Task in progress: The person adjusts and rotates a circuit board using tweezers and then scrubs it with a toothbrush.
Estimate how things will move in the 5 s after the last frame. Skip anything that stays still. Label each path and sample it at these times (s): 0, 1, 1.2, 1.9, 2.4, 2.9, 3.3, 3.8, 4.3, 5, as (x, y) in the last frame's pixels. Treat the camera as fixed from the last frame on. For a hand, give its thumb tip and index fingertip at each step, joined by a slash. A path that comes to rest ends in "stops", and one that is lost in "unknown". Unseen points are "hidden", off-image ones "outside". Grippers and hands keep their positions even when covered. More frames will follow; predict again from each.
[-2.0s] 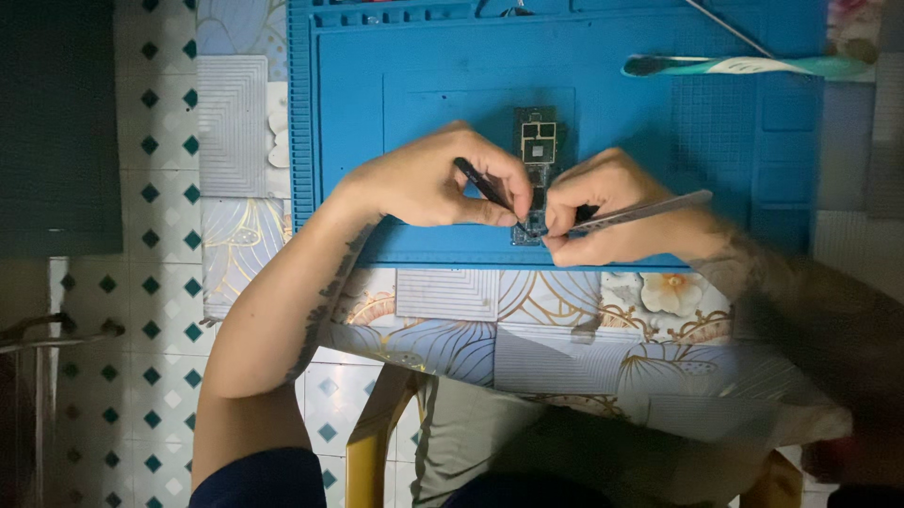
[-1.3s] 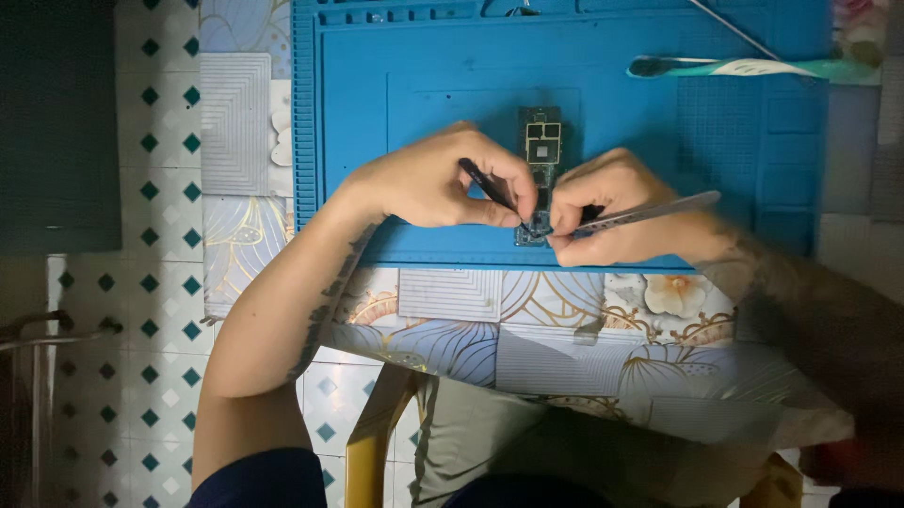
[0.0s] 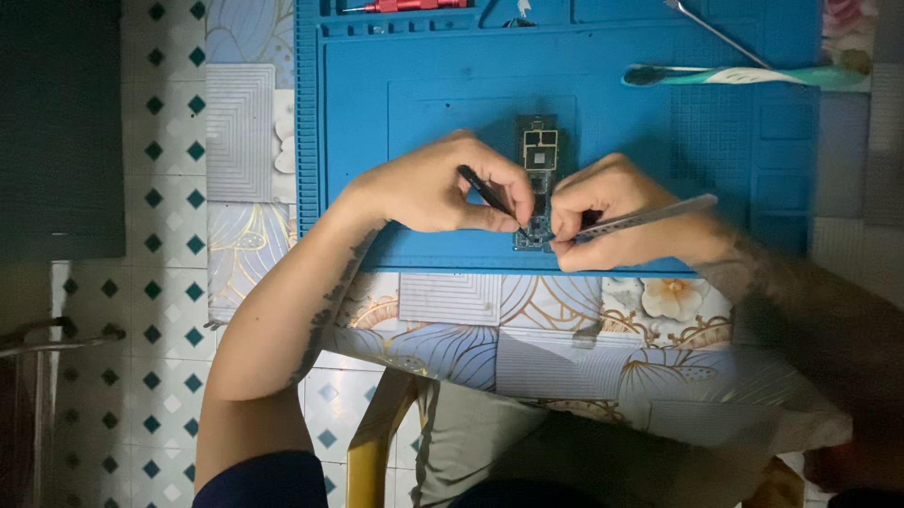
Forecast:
circuit board: (538, 182) (538, 185) (536, 189) (532, 189) (531, 198) (538, 196) (519, 175) (526, 183) (528, 185) (531, 197)
black tweezers: (489, 195) (483, 194) (484, 193) (455, 127) (462, 135) (462, 164) (444, 173) (440, 189) (450, 207) (450, 203)
silver metal scalpel: (637, 219) (613, 287) (606, 306) (599, 207) (585, 217) (651, 159) (622, 186) (623, 206) (617, 198) (630, 244)
left hand: (518, 229)/(524, 224) (512, 228)/(519, 225) (513, 230)/(523, 225) (495, 107)/(513, 94) (496, 110)/(518, 103) (474, 147)/(520, 139) (484, 158)/(508, 163) (491, 180)/(509, 184) (499, 194)/(514, 194) (499, 189)/(515, 188)
right hand: (552, 245)/(576, 247) (535, 441)/(553, 409) (641, 368)/(608, 347) (554, 216)/(524, 185) (530, 232)/(552, 180) (611, 155)/(587, 162) (586, 212)/(578, 199) (591, 232)/(576, 216) (581, 211)/(571, 208) (584, 250)/(578, 238)

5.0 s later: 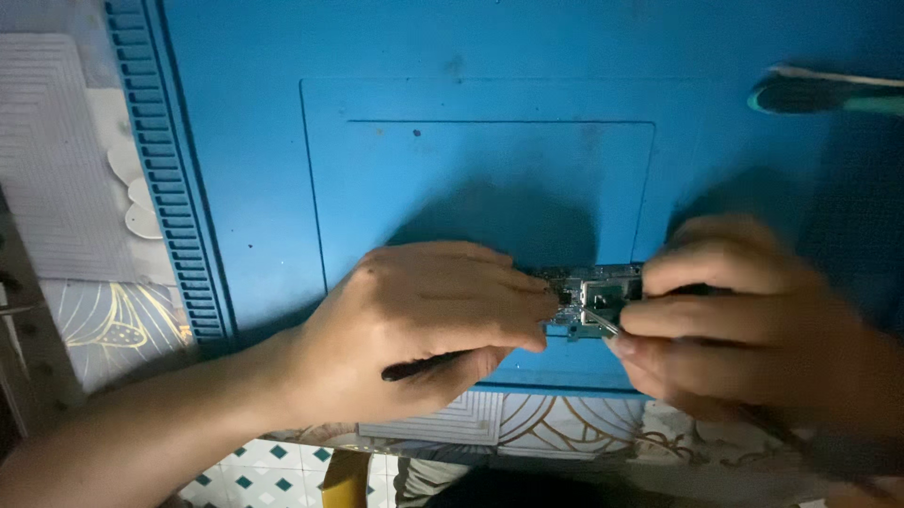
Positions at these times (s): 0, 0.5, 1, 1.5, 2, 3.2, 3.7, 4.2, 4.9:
black tweezers: (435, 363) (437, 363) (437, 364) (437, 364) (436, 364) (438, 363) (438, 363) (438, 363) (408, 317)
silver metal scalpel: (709, 387) (714, 384) (706, 376) (708, 376) (707, 375) (699, 365) (700, 364) (708, 362) (736, 313)
left hand: (519, 335)/(547, 340) (513, 334)/(546, 345) (516, 337)/(544, 344) (513, 337)/(545, 345) (514, 340)/(548, 345) (514, 337)/(547, 347) (517, 334)/(550, 347) (521, 341)/(546, 349) (482, 275)/(508, 292)
right hand: (630, 365)/(626, 356) (636, 375)/(621, 357) (642, 378)/(621, 351) (629, 365)/(625, 351) (633, 369)/(632, 349) (629, 365)/(619, 340) (625, 354)/(616, 339) (639, 360)/(622, 337) (635, 309)/(643, 274)

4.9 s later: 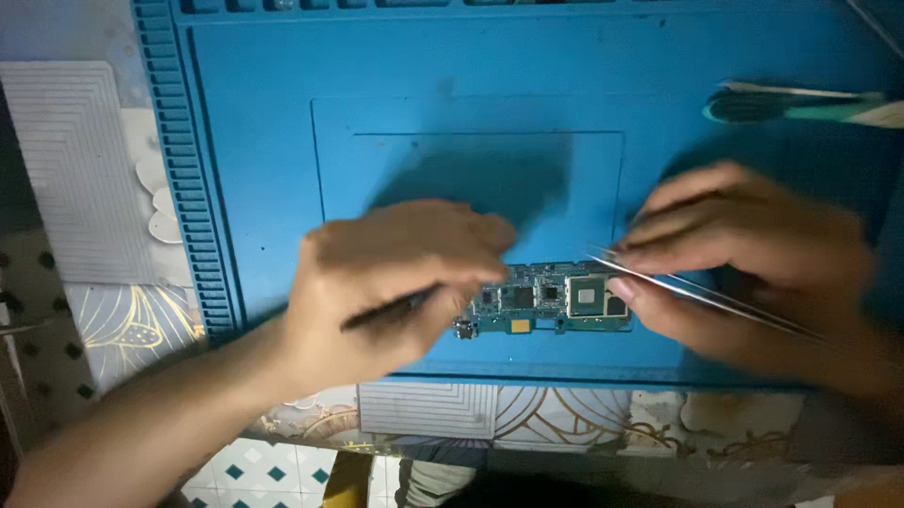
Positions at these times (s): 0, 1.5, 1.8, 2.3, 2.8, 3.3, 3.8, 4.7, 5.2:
black tweezers: (410, 301) (404, 237) (403, 237) (404, 235) (408, 234) (435, 337) (448, 337) (455, 335) (456, 334)
silver metal scalpel: (702, 296) (693, 256) (699, 252) outside outside (749, 356) (690, 330) (686, 340) (688, 333)
left hand: (475, 263)/(498, 278) (482, 223)/(488, 222) (479, 222)/(490, 220) (477, 224)/(486, 225) (483, 232)/(492, 224) (509, 315)/(529, 326) (512, 318)/(534, 327) stops
right hand: (614, 297)/(620, 264) (570, 235)/(574, 203) (578, 229)/(577, 206) outside/(845, 33) outside (666, 362)/(675, 346) (618, 347)/(617, 324) (615, 335)/(616, 330) (611, 338)/(615, 327)

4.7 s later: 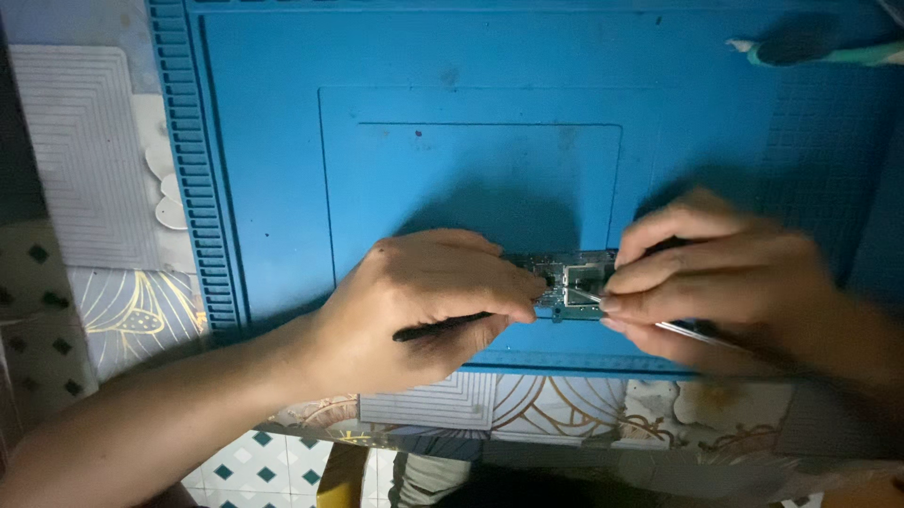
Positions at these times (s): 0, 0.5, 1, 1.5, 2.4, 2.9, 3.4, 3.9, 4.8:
circuit board: (548, 285) (550, 284) (549, 284) (548, 282) (548, 282) (553, 279) (571, 260) (577, 259) (578, 261)
black tweezers: (455, 323) (456, 322) (455, 322) (453, 321) (454, 321) (463, 334) (437, 332) (472, 302) (459, 336)
silver metal scalpel: (678, 330) (680, 323) (679, 324) (677, 344) (669, 369) (688, 314) (703, 283) (719, 258) (727, 299)
left hand: (518, 310)/(535, 314) (513, 306)/(535, 315) (514, 309)/(537, 315) (514, 306)/(535, 314) (513, 305)/(536, 310) (507, 326)/(527, 341) (521, 337)/(534, 339) (536, 291)/(556, 286) (541, 330)/(562, 326)
right hand: (610, 326)/(611, 321) (607, 329)/(611, 318) (610, 324)/(619, 318) (610, 333)/(604, 326) (600, 339)/(599, 329) (610, 326)/(637, 279) (622, 277)/(620, 246) (627, 261)/(621, 246) (629, 298)/(639, 292)

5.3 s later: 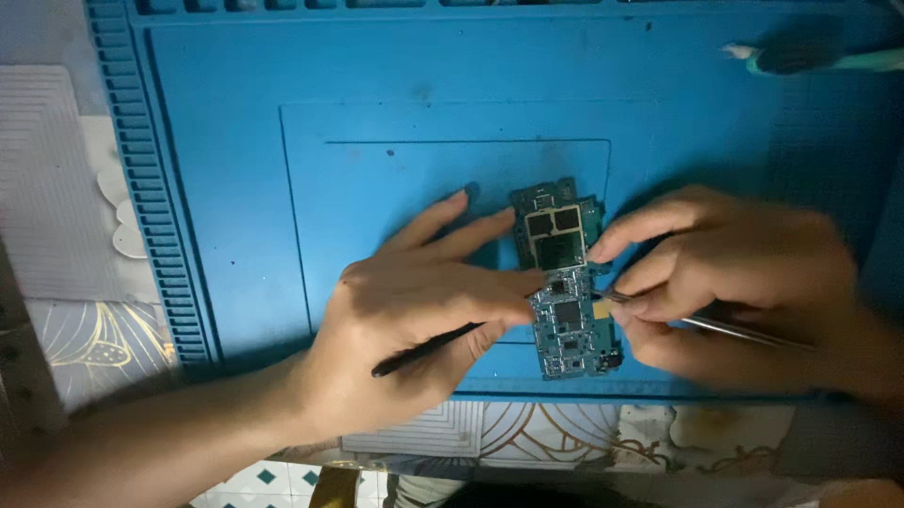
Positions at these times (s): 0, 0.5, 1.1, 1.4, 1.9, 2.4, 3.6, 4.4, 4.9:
black tweezers: (438, 341) (443, 341) (446, 338) (450, 340) (455, 336) (463, 332) stops
silver metal scalpel: (710, 326) (699, 321) (696, 314) (691, 316) (694, 318) stops
left hand: (511, 319)/(532, 310) (513, 321)/(536, 314) (522, 316)/(543, 299) (511, 312)/(540, 304) (514, 311)/(546, 302) stops
right hand: (621, 329)/(631, 327) (617, 329)/(631, 329) (597, 308)/(637, 312) (602, 316)/(627, 315) (599, 312)/(627, 318) (593, 303)/(640, 319) stops

